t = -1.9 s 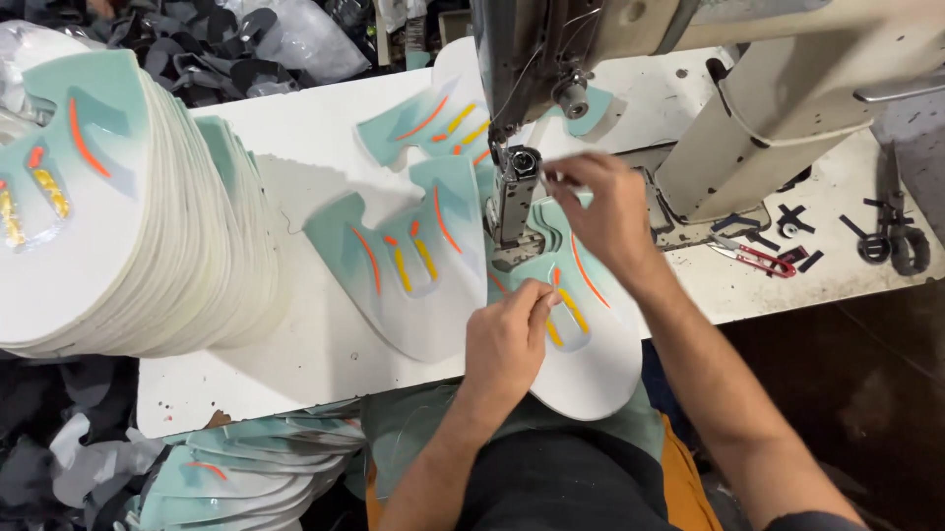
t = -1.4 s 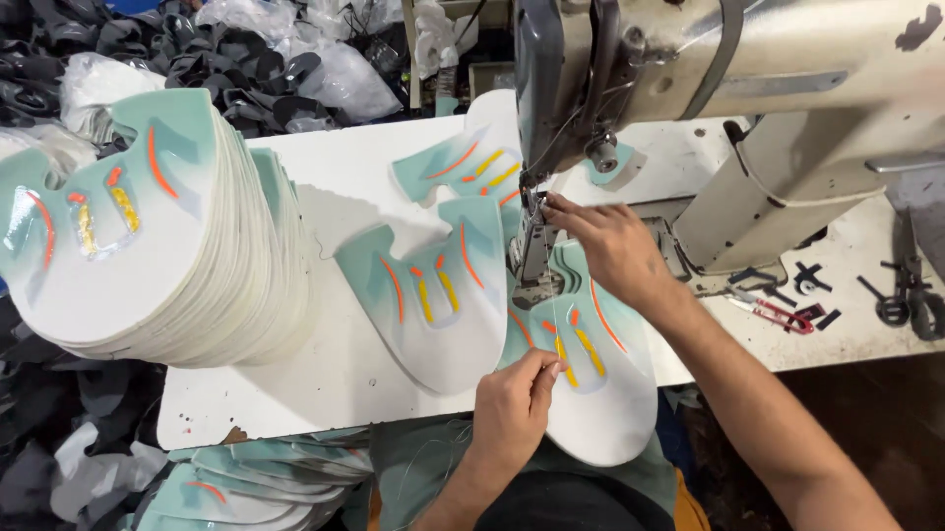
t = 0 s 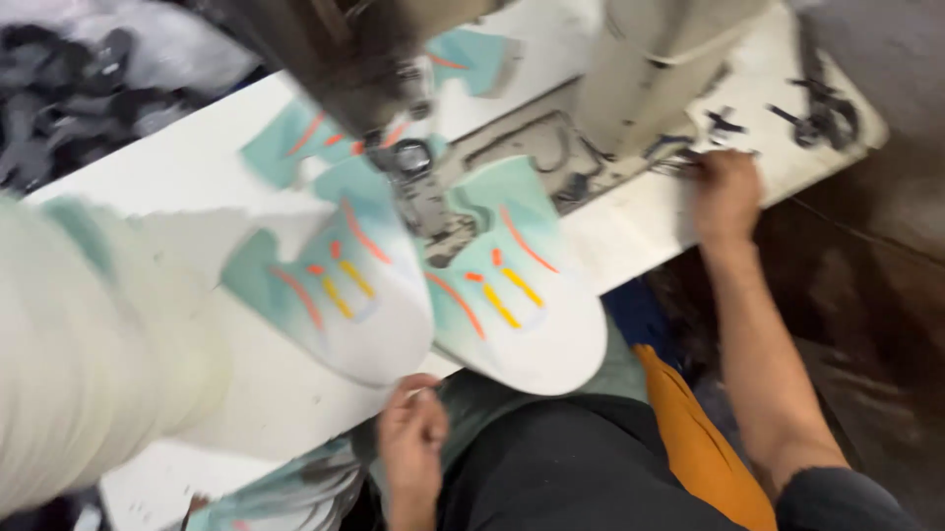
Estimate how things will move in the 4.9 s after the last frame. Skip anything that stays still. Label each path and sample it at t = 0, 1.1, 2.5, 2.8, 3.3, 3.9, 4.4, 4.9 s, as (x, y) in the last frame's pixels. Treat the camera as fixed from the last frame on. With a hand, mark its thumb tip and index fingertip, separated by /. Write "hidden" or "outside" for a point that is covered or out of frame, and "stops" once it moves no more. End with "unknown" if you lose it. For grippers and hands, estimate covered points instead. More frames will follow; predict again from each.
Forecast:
red thread snips: (694, 165) (642, 184) stops
small metal bobbin cover: (573, 189) (573, 188) (571, 155) (471, 123) (428, 137) (425, 143) (415, 153) (415, 153)
left hand: (425, 392)/(432, 381) (367, 362)/(336, 348) (323, 361)/(290, 349) (323, 361)/(297, 350) (316, 363)/(298, 351) (315, 360)/(298, 349) (315, 362)/(292, 354) (317, 352)/(294, 344)
right hand: (697, 170)/(692, 164) (586, 192)/(582, 172) (565, 172)/(571, 138) (470, 125)/(461, 91) (436, 140)/(430, 120) (453, 134)/(444, 121) (463, 92)/(458, 90) (411, 296)/(416, 250)

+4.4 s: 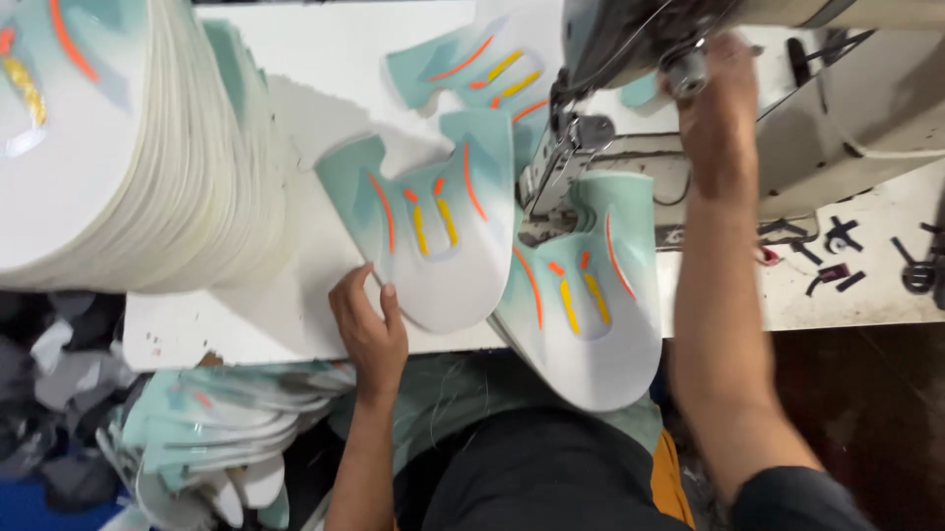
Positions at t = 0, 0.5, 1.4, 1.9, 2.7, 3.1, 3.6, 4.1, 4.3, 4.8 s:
mint and white shoe upper: (434, 227) (430, 212) (457, 171) (464, 157) (463, 110) (460, 91) (443, 123) (482, 191) (489, 197) (499, 153)
left hand: (387, 280)/(369, 264) (390, 272)/(372, 256) (467, 249)/(437, 208) (460, 237)/(438, 199) (455, 189)/(436, 156) (456, 167)/(434, 140) (463, 199)/(453, 180) (330, 289)/(403, 240) (470, 332)/(440, 274) (520, 266)/(472, 227)
right hand: (644, 81)/(637, 77) (495, 256)/(514, 214) (695, 175)/(698, 170) (670, 158)/(676, 160) (690, 95)/(693, 73) (553, 169)/(538, 188) (548, 154)/(533, 174) (549, 162)/(531, 161) (559, 157)/(538, 154) (557, 156)/(541, 166)

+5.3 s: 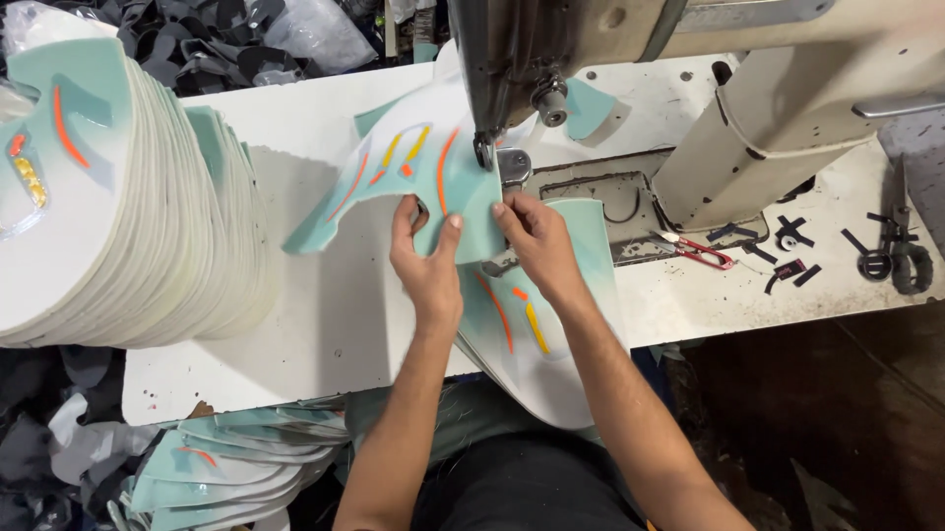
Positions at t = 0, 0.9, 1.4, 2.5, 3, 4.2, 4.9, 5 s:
mint and white shoe upper: (403, 150) (405, 111) (421, 89) stops
mint and white shoe upper: (537, 324) (537, 324) (544, 321) (436, 340) (432, 306) (424, 302) (415, 241) (409, 224)
left hand: (460, 217)/(420, 194) (443, 154)/(410, 134) (492, 354)/(430, 313) (415, 396)/(402, 356) (412, 359)/(403, 331) (414, 343)/(395, 329) (386, 279)/(374, 258) (381, 263)/(367, 242)
right hand: (497, 205)/(495, 222) (796, 161)/(842, 128) (594, 311)/(622, 276) (495, 187)/(476, 213) (822, 152)/(866, 118) (548, 187)/(534, 200) (495, 208)/(489, 230) (492, 202)/(483, 225)

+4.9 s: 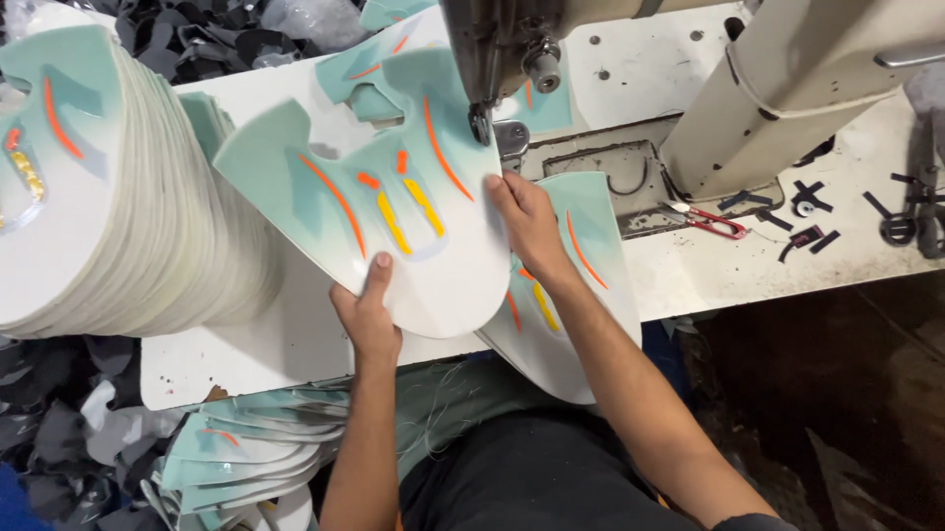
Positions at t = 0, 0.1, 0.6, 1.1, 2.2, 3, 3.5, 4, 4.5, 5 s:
mint and white shoe upper: (408, 214) (401, 197) (388, 127) (347, 128) (395, 138) (383, 72) (411, 94) (424, 102) stops
mint and white shoe upper: (549, 302) (549, 302) (549, 302) (549, 302) (549, 302) (549, 302) (549, 302) (544, 318) (450, 346) (436, 313)
left hand: (384, 256)/(372, 236) (378, 240)/(364, 219) (368, 171)/(354, 152) (378, 186)/(364, 169) (465, 244)/(419, 198) (436, 131)/(395, 102) (416, 142)/(395, 124) (496, 354)/(440, 304) (431, 417)/(410, 373) (411, 396)/(406, 350)
right hand: (491, 179)/(487, 203) (488, 173)/(481, 198) (491, 168)/(472, 194) (491, 160)/(472, 190) (494, 170)/(477, 179) (641, 135)/(644, 111) (766, 152)/(821, 107) (613, 284)/(627, 256) (513, 209)/(498, 214) (487, 156)/(471, 185)

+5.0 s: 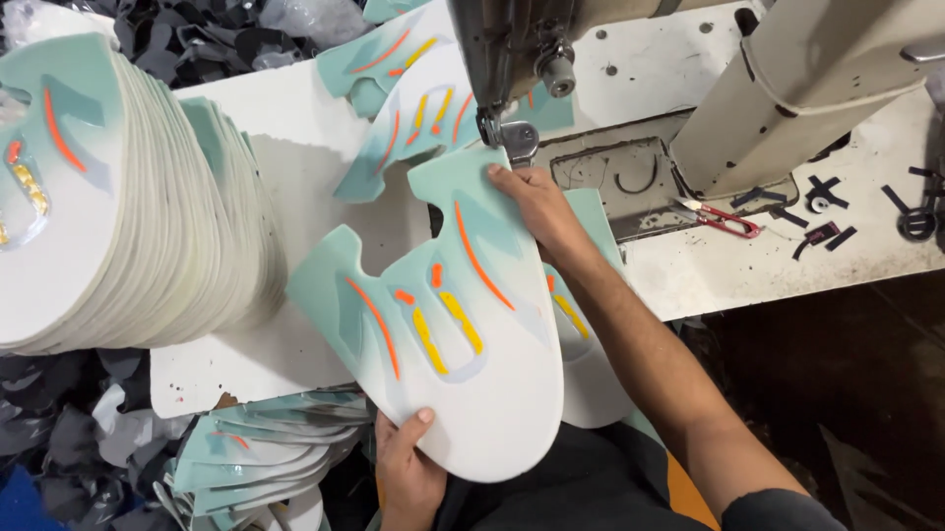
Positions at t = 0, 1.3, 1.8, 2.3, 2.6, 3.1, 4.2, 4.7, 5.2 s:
mint and white shoe upper: (431, 112) (447, 90) (375, 46) stops
mint and white shoe upper: (446, 330) (465, 301) (432, 284) (409, 220) (397, 182) (387, 134) (419, 211) (405, 164) (387, 125)
left hand: (422, 411)/(416, 364) (452, 333)/(446, 328) (421, 330)/(414, 318) (391, 262)/(375, 236) (387, 226)/(369, 206) (386, 181)/(368, 164) (470, 333)/(436, 279) (464, 257)/(418, 227) (446, 176)/(408, 150)
right hand: (494, 170)/(478, 198) (493, 116)/(491, 94) (513, 268)/(506, 268) (492, 200)/(478, 207) (496, 189)/(477, 200) (498, 176)/(478, 203) (497, 183)/(481, 192) (498, 180)/(492, 205) (496, 184)/(487, 203)

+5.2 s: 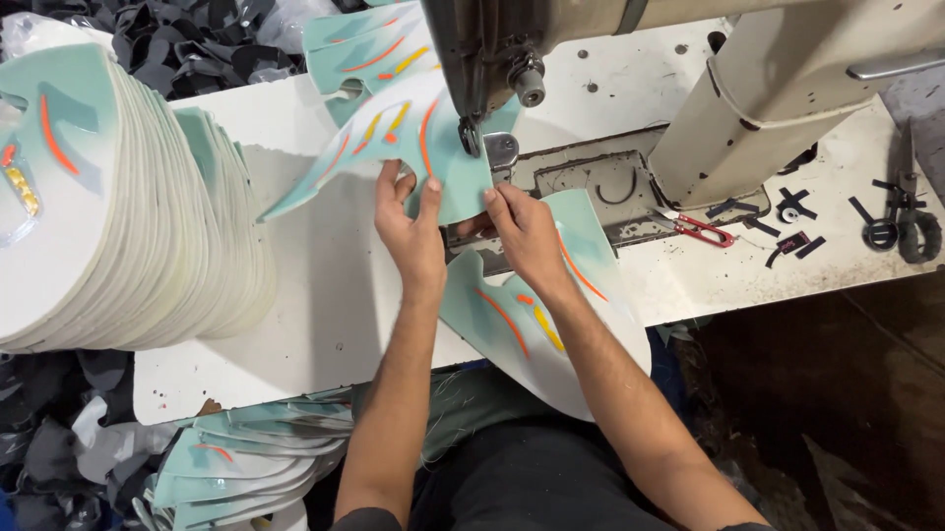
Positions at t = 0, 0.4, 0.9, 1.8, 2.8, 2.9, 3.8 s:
mint and white shoe upper: (381, 128) (377, 81) (389, 109) (407, 132) (407, 132) (407, 132) (453, 112)
mint and white shoe upper: (546, 324) (546, 324) (546, 324) (481, 332) (412, 325) (400, 315) (391, 299)
left hand: (437, 180)/(401, 154) (431, 135)/(395, 109) (406, 178)/(404, 162) (463, 409)/(446, 369) (422, 376)/(411, 348) (421, 369)/(408, 345) (424, 341)/(422, 340)
right hand: (487, 189)/(478, 207) (771, 103)/(811, 41) (702, 224)/(725, 181) (544, 296)/(542, 278) (577, 182)/(578, 165) (738, 105)/(765, 56) (495, 106)/(491, 95)

